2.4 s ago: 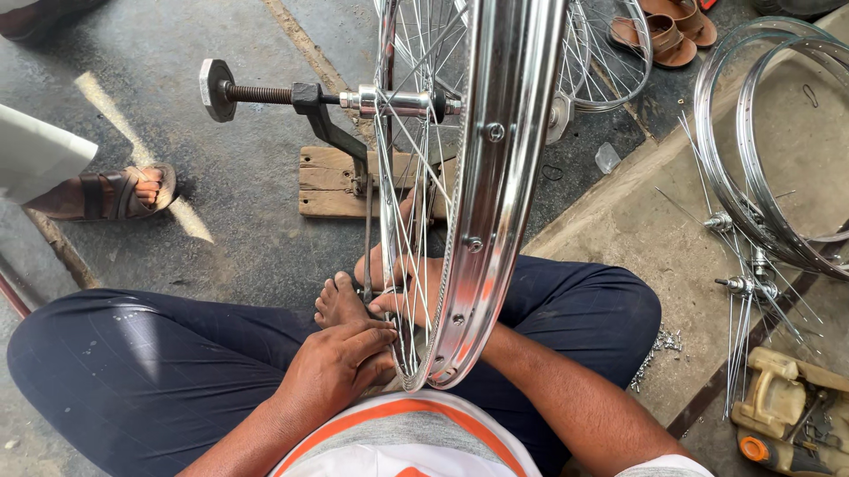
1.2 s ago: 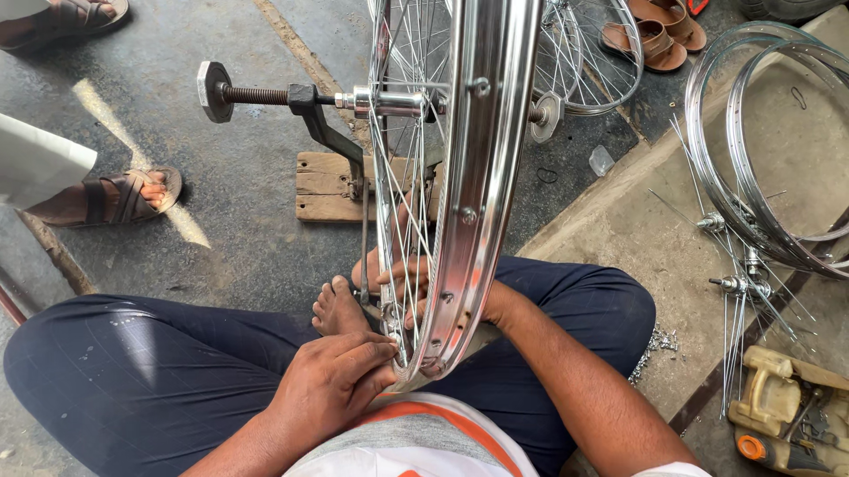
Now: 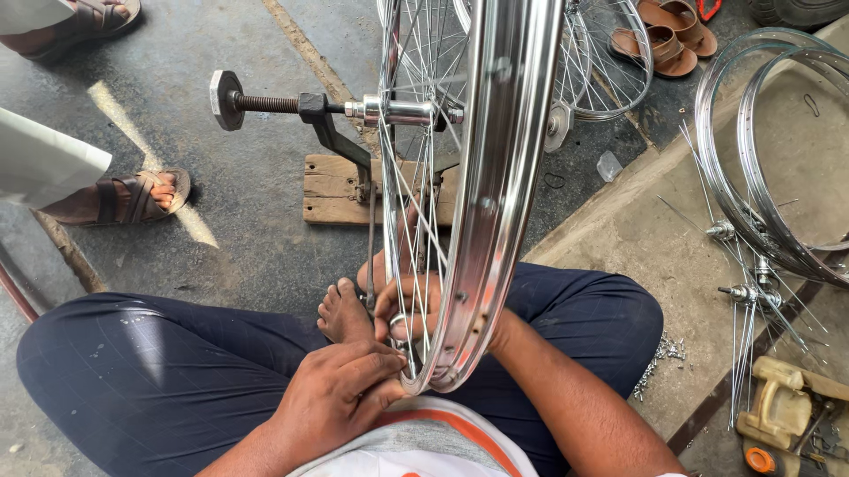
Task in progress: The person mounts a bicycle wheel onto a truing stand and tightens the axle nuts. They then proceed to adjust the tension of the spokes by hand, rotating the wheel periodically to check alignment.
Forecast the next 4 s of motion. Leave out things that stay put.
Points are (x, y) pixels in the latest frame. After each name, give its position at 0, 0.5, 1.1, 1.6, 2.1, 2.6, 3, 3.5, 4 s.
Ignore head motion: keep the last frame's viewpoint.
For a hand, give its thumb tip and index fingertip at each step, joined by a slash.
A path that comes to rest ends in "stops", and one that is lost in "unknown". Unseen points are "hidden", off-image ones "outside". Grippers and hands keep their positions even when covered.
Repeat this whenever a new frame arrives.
small round metal spoke wrench: (401, 329) (403, 339) (394, 312) (364, 286) (388, 277) (390, 289) (393, 293) (389, 290) (394, 300)
left hand: (400, 392)/(397, 364) (407, 403)/(400, 374) (396, 326)/(391, 301) (366, 297)/(364, 272) (392, 289)/(386, 268) (401, 307)/(389, 279) (406, 302)/(399, 268) (392, 304)/(385, 287) (390, 313)/(407, 304)
right hand: (397, 336)/(376, 312) (418, 345)/(384, 325) (409, 365)/(406, 320) (413, 385)/(420, 353) (418, 390)/(429, 374) (420, 393)/(426, 378) (415, 401)/(422, 384) (440, 325)/(444, 303) (406, 311)/(401, 288)

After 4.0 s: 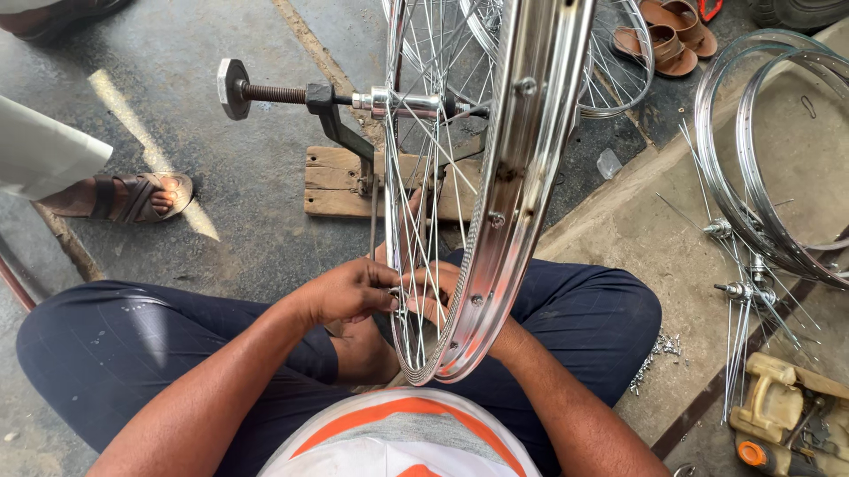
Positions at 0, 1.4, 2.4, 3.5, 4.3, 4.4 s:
chrome spoked bicycle wheel: (471, 175) (456, 166) (466, 170) (461, 172) (452, 172) (454, 175)
left hand: (393, 306)/(410, 297) (397, 347)/(393, 322) (394, 356)/(393, 327) (399, 361)/(392, 337) (393, 352)/(390, 323) (391, 354)/(389, 322)
right hand: (409, 303)/(405, 280) (383, 295)/(389, 281) (383, 309)/(396, 285) (404, 283)/(404, 269) (391, 298)/(383, 291) (398, 299)/(385, 296)

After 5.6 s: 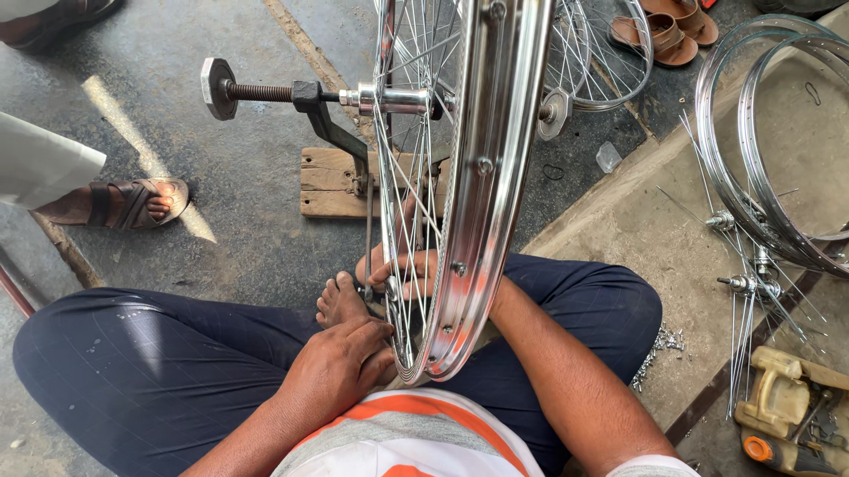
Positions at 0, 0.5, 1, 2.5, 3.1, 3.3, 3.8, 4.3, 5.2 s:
small round metal spoke wrench: (395, 286) (394, 284) (397, 287) (396, 288) (399, 299) (402, 302) (410, 310) (398, 274) (406, 313)
left hand: (388, 358)/(385, 331) (389, 359)/(388, 330) (395, 362)/(389, 336) (389, 373)/(386, 348) (403, 304)/(405, 286) (401, 283)/(404, 254) (411, 316)/(424, 303) (411, 287)/(421, 277) (409, 324)/(405, 303)
right hand: (399, 295)/(385, 277) (375, 289)/(380, 264) (394, 285)/(389, 274) (400, 280)/(390, 271) (433, 358)/(434, 337) (423, 353)/(423, 336) (425, 377)/(429, 352) (417, 358)/(423, 339) (416, 352)/(414, 325)

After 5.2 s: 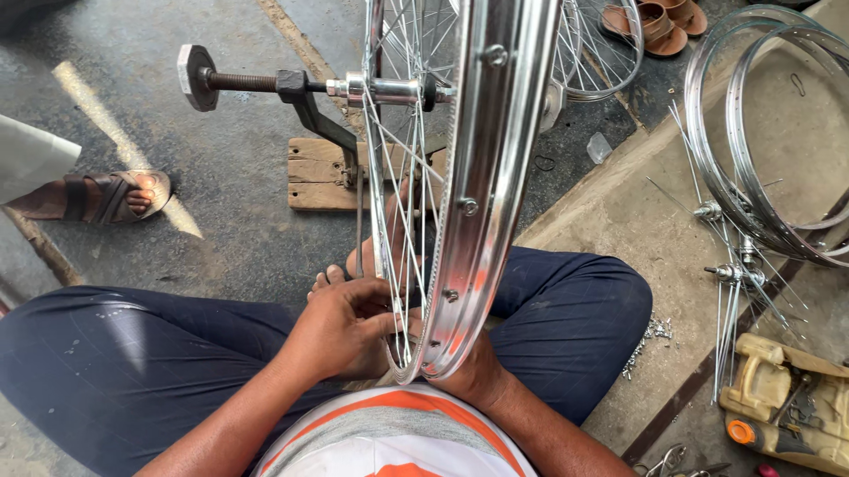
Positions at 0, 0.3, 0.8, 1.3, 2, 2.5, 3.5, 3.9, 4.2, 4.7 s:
chrome spoked bicycle wheel: (448, 170) (439, 163) (440, 162) (443, 166) (439, 163) (444, 163) (449, 168) (439, 161) (447, 134) (444, 118)
small round metal spoke wrench: (395, 313) (350, 289) (375, 270) (378, 267) (374, 264) (375, 268) (382, 282) (381, 287) (389, 287) (388, 295)
left hand: (399, 324)/(394, 303) (357, 300)/(356, 277) (376, 279)/(373, 259) (380, 281)/(377, 258) (378, 275)/(372, 259) (378, 277)/(371, 265) (380, 298)/(393, 276) (381, 301)/(386, 278) (370, 338)/(363, 313) (388, 359)/(382, 338)
right hand: (406, 353)/(403, 326) (405, 345)/(401, 328) (398, 362)/(403, 340) (397, 370)/(406, 345) (397, 365)/(405, 343) (398, 366)/(407, 343) (426, 321)/(423, 302) (382, 299)/(383, 274) (376, 294)/(381, 277) (391, 306)/(387, 288)

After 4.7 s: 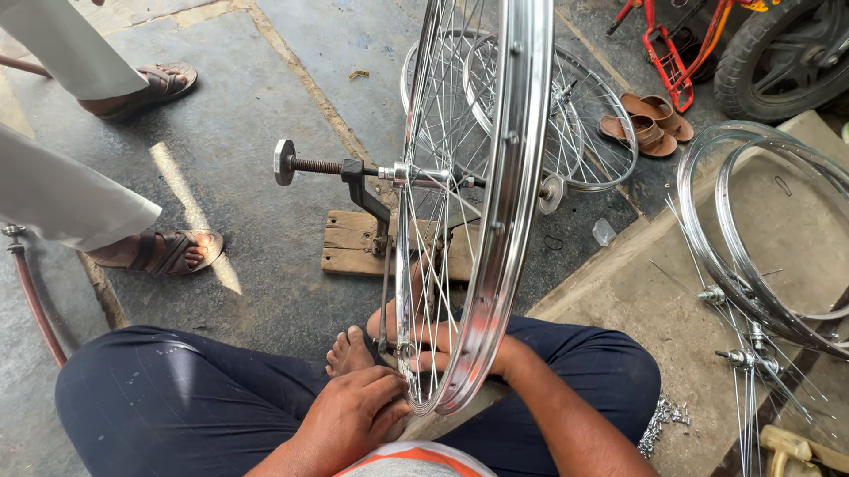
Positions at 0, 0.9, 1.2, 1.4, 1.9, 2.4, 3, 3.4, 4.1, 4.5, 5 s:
chrome spoked bicycle wheel: (467, 199) (461, 209) (458, 217) (460, 221) (459, 227) (463, 233) (461, 234) stops
small round metal spoke wrench: (406, 351) (402, 368) (404, 339) (407, 345) (407, 361) (400, 350) (414, 308) (409, 317) (403, 327) (404, 334) (411, 383)
left hand: (404, 411)/(400, 390) (402, 415)/(398, 395) (401, 406)/(398, 384) (407, 415)/(398, 396) (407, 421)/(398, 401) (399, 412)/(397, 388) (404, 428)/(399, 396) (403, 419)/(401, 393) (403, 421)/(404, 396) (406, 422)/(405, 398) (409, 434)/(402, 410)
right hand: (409, 361)/(405, 345) (407, 367)/(395, 352) (381, 351)/(384, 326) (394, 364)/(383, 336) (401, 379)/(396, 357) (405, 348)/(400, 334) (413, 309)/(412, 297) (405, 320)/(406, 305) (397, 336)/(393, 318) (381, 337)/(388, 314) (443, 391)/(392, 363)

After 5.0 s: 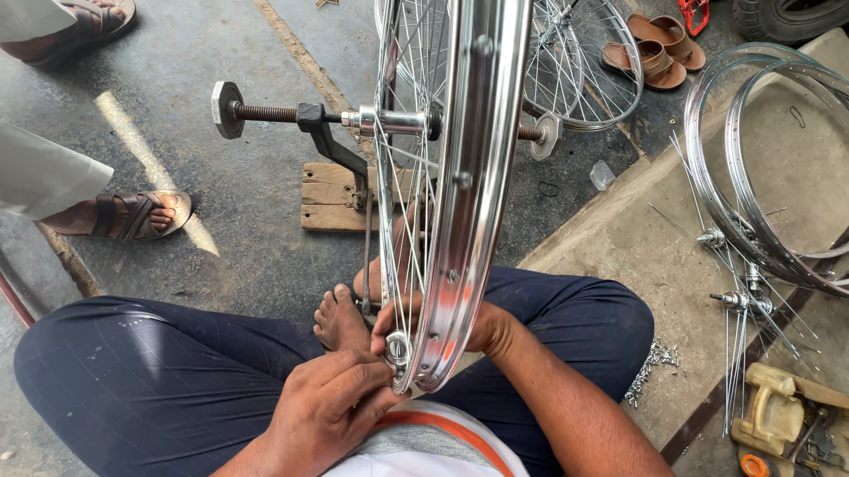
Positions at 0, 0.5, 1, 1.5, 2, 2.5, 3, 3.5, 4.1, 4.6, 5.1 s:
small round metal spoke wrench: (398, 347) (393, 311) (390, 317) (390, 315) (387, 292) (396, 283) (396, 285) (395, 291) (396, 277) stops
left hand: (398, 397)/(389, 374) (384, 363)/(381, 349) (384, 370)/(379, 353) (384, 366)/(376, 353) (378, 353)/(376, 315) (378, 352)/(379, 328) (379, 352)/(380, 330) (382, 359)/(382, 337) (387, 359)/(387, 334) (391, 372)/(390, 348) (393, 374)/(389, 348)
right hand: (431, 355)/(379, 326) (377, 325)/(388, 301) (394, 335)/(368, 308) (383, 327)/(384, 310) (389, 289)/(392, 280) (391, 284)/(390, 277) (390, 294)/(388, 286) (389, 306)/(387, 296) (400, 270)/(398, 262) (392, 296)/(390, 284) (391, 301)/(390, 289)

